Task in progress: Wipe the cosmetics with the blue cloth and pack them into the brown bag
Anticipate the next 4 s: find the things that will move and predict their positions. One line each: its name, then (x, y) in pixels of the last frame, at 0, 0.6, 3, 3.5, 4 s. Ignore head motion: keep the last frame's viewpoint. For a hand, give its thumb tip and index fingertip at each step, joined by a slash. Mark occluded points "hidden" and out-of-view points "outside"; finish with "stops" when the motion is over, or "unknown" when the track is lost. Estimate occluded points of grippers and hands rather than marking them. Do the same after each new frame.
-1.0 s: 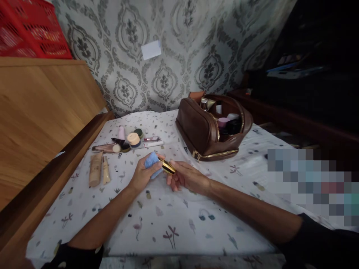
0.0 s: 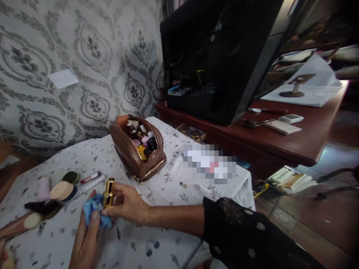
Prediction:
blue cloth: (95, 210) (103, 206) (96, 210) stops
gold cosmetic tube: (109, 193) (126, 195) hidden hidden (164, 181)
left hand: (99, 212)/(97, 197) (106, 209)/(102, 197) (146, 178)/(152, 163) (149, 180)/(152, 164) (153, 181)/(152, 164)
right hand: (96, 221)/(101, 200) (121, 212)/(123, 203) unknown

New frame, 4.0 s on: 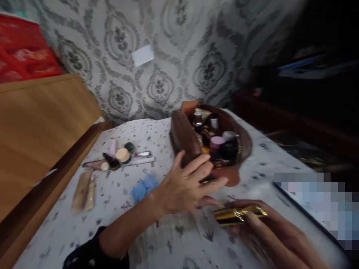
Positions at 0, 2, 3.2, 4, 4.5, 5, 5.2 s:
gold cosmetic tube: (240, 214) (290, 183) hidden hidden hidden hidden hidden
left hand: (222, 206)/(224, 180) (223, 203)/(227, 183) (222, 201)/(226, 184) (221, 200)/(226, 183) (218, 198)/(226, 183) stops
right hand: (245, 217)/(233, 207) (305, 193)/(289, 181) (206, 149)/(196, 147) (209, 160)/(209, 163) unknown

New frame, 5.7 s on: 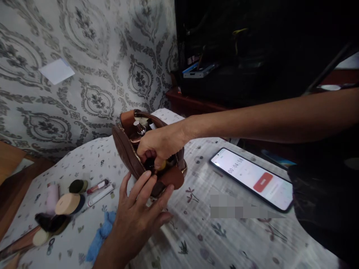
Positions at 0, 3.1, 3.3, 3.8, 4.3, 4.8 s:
left hand: (170, 207)/(172, 189) (171, 207)/(172, 189) (170, 206)/(172, 188) (147, 198)/(144, 177) (144, 209)/(136, 181) (98, 201)/(97, 187)

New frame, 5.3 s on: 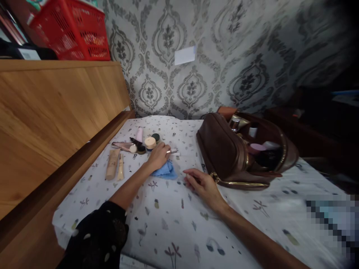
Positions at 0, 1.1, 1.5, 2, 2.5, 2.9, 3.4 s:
blue cloth: (165, 170) (165, 160) (168, 169) (180, 180) (166, 167) (171, 179) (165, 170)
pink lip gloss tube: (172, 151) (176, 171) (177, 172) (176, 174) (175, 175) (177, 181) (177, 172)
left hand: (170, 153)/(171, 152) (168, 160)/(174, 156) (169, 165)/(172, 165) (180, 175)/(183, 175) (168, 162)/(170, 163) (174, 174)/(175, 177) (169, 163)/(173, 164)
right hand: (186, 176)/(183, 174) (180, 175)/(179, 173) (180, 176)/(180, 174) (182, 181)/(180, 163) (181, 182)/(178, 176) (180, 184)/(179, 170) (182, 175)/(180, 170)

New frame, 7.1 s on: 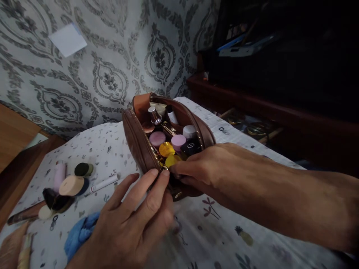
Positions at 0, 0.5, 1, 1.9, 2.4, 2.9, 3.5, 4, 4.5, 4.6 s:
blue cloth: (82, 234) (82, 234) (82, 234) (82, 234) (82, 234) (87, 231) (93, 226) (95, 232) (90, 241) (89, 242)
slim white cosmetic tube: (105, 183) (105, 183) (105, 183) (105, 183) (106, 192) (113, 218) (117, 216) (113, 220) (110, 223) (110, 224)
left hand: (157, 208)/(171, 195) (145, 204)/(156, 190) (134, 227)/(147, 213) (103, 192)/(102, 178) (102, 199)/(102, 194) (107, 212)/(107, 202) (88, 234)/(96, 214) (98, 231)/(105, 216) (94, 237)/(93, 238) (92, 237)/(91, 243)

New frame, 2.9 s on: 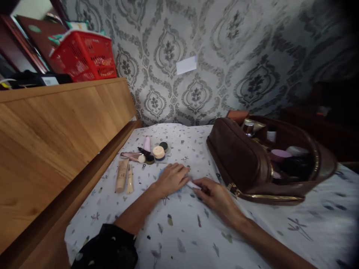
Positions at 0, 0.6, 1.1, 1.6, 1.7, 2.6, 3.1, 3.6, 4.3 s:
blue cloth: (178, 182) (187, 179) (182, 184) (185, 185) (185, 185) (183, 182) (190, 191) (189, 190) (184, 189)
slim white cosmetic tube: (192, 185) (194, 186) (197, 185) (201, 183) (202, 183) (201, 182) (206, 187) (207, 179) (199, 190)
left hand: (190, 178)/(187, 173) (182, 181)/(187, 174) (183, 185)/(187, 180) (187, 184)/(183, 186) (187, 184)/(181, 187) (187, 185)/(186, 179) (196, 196)/(193, 193) (196, 193)/(191, 188) (187, 179)/(185, 183)
right hand: (195, 187)/(191, 185) (196, 189)/(191, 188) (200, 181)/(197, 187) (206, 174)/(205, 185) (207, 175)/(204, 184) (205, 178)/(207, 186) (199, 185)/(202, 194) (203, 183)/(199, 184) (194, 193)/(193, 189)

